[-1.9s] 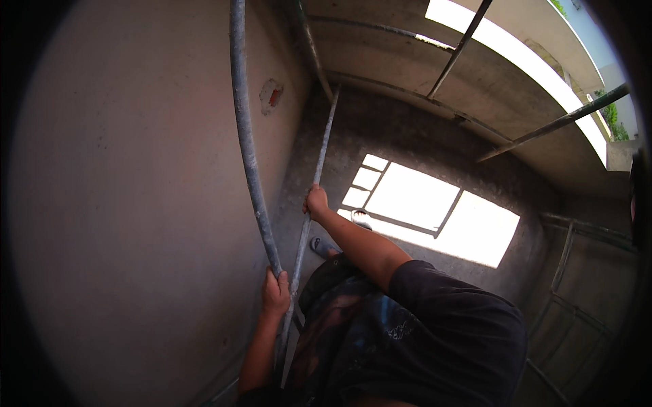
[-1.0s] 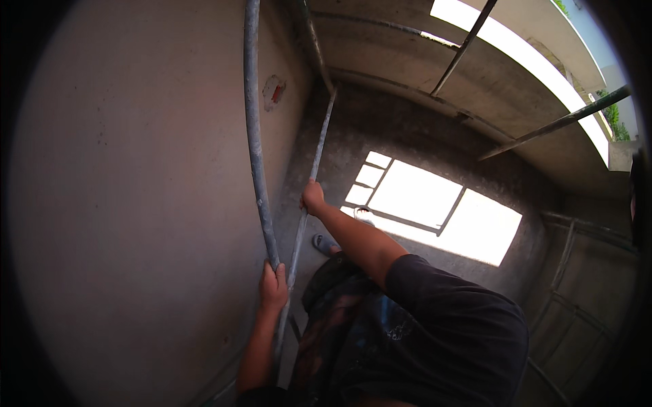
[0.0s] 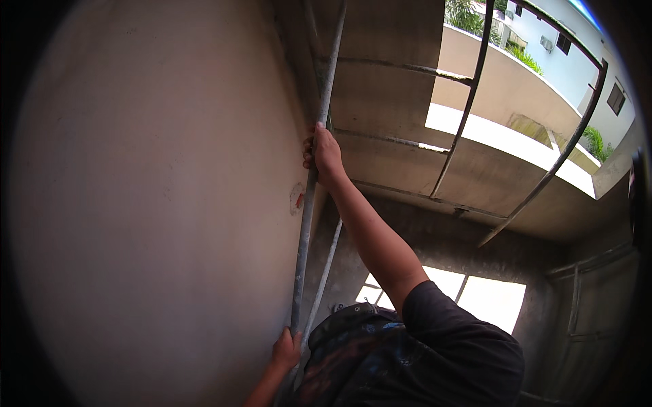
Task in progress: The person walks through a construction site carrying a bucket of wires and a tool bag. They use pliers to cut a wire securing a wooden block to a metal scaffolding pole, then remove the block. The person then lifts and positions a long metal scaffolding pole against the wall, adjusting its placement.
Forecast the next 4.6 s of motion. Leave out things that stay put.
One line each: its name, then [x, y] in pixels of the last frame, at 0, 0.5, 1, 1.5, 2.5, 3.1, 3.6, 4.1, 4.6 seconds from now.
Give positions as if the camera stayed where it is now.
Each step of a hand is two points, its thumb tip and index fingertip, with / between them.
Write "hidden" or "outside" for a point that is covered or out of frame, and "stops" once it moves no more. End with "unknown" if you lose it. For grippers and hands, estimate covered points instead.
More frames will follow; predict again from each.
gray metal scaffold cross brace: [289, 379] [276, 376] [280, 378] [275, 373] [274, 365] [278, 352] [276, 332] [287, 345] [265, 373]
left hand: [299, 333]/[292, 333] [289, 332]/[281, 331] [293, 334]/[285, 333] [281, 331]/[276, 331] [278, 326]/[272, 329] [280, 325]/[271, 328] [279, 326]/[271, 331] [283, 334]/[276, 337] [269, 335]/[262, 335]
right hand: [322, 124]/[309, 132] [301, 121]/[292, 131] [299, 118]/[291, 130] [278, 119]/[273, 133] [411, 270]/[416, 276] [369, 206]/[373, 212] outside [357, 63]/[365, 55] [363, 72]/[379, 72]

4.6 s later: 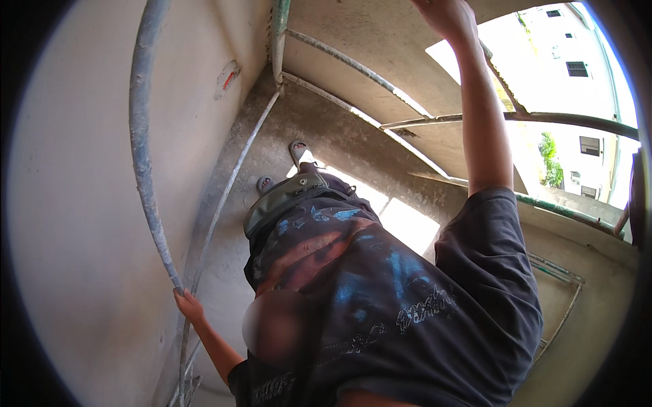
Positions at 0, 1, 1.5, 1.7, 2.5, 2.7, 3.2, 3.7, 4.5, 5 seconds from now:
gray metal scaffold cross brace: [187, 317] [186, 356] stops
short piece of thin tie wire: hidden hidden hidden hidden hidden hidden outside outside [237, 396] outside
left hand: [185, 289]/[178, 286] [253, 285]/[242, 291] [326, 327]/[329, 327] [311, 354]/[315, 349] [313, 387]/[319, 381] [303, 396]/[307, 391] [282, 403]/[288, 398] outside outside outside
right hand: outside/[426, 0] outside [328, 82]/[321, 71] [267, 258]/[265, 253] [230, 359]/[229, 354] [213, 383]/[212, 379] outside/[212, 403] outside [231, 386]/[229, 384] [234, 397]/[231, 396]

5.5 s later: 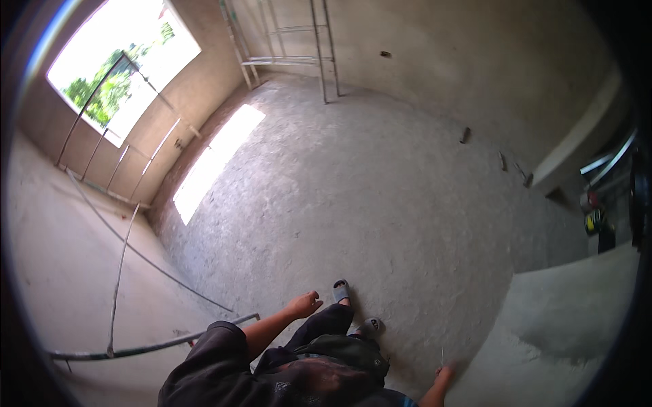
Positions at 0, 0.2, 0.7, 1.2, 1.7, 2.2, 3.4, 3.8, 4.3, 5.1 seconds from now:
ladder-style scaffold frame with green bands: [153, 351] [153, 351] [153, 351] [153, 351] [153, 351] [153, 351] [153, 351] outside outside outside
left hand: [321, 305]/[315, 300] [282, 313]/[276, 312] [248, 326]/[249, 332] [262, 310]/[265, 314] [275, 298]/[280, 299] [118, 297]/[130, 291] outside outside unknown
right hand: [447, 364]/[445, 365] [451, 349]/[447, 350] [232, 129]/[239, 132] [271, 200]/[274, 198] [309, 176]/[313, 177] [226, 236]/[227, 233] outside outside outside unknown

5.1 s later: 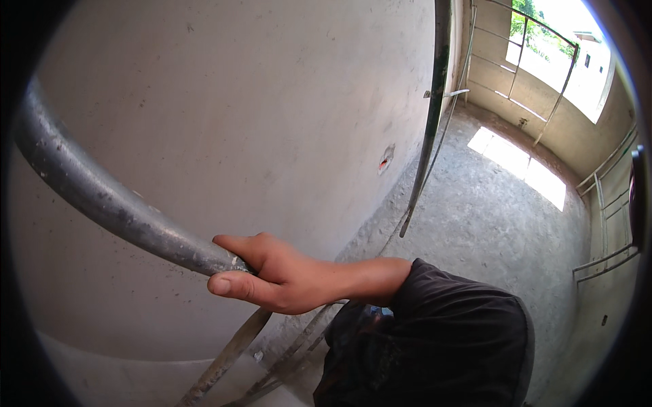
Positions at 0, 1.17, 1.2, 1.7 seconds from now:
ladder-style scaffold frame with green bands: [290, 295] [538, 251] [538, 250] [535, 231]
left hand: [162, 376]/[165, 371] [317, 183]/[315, 173] [327, 170]/[328, 162] [389, 103]/[397, 113]
right hand: [212, 282]/[228, 285] [616, 224]/[599, 214] [616, 225]/[599, 215] [595, 180]/[580, 178]

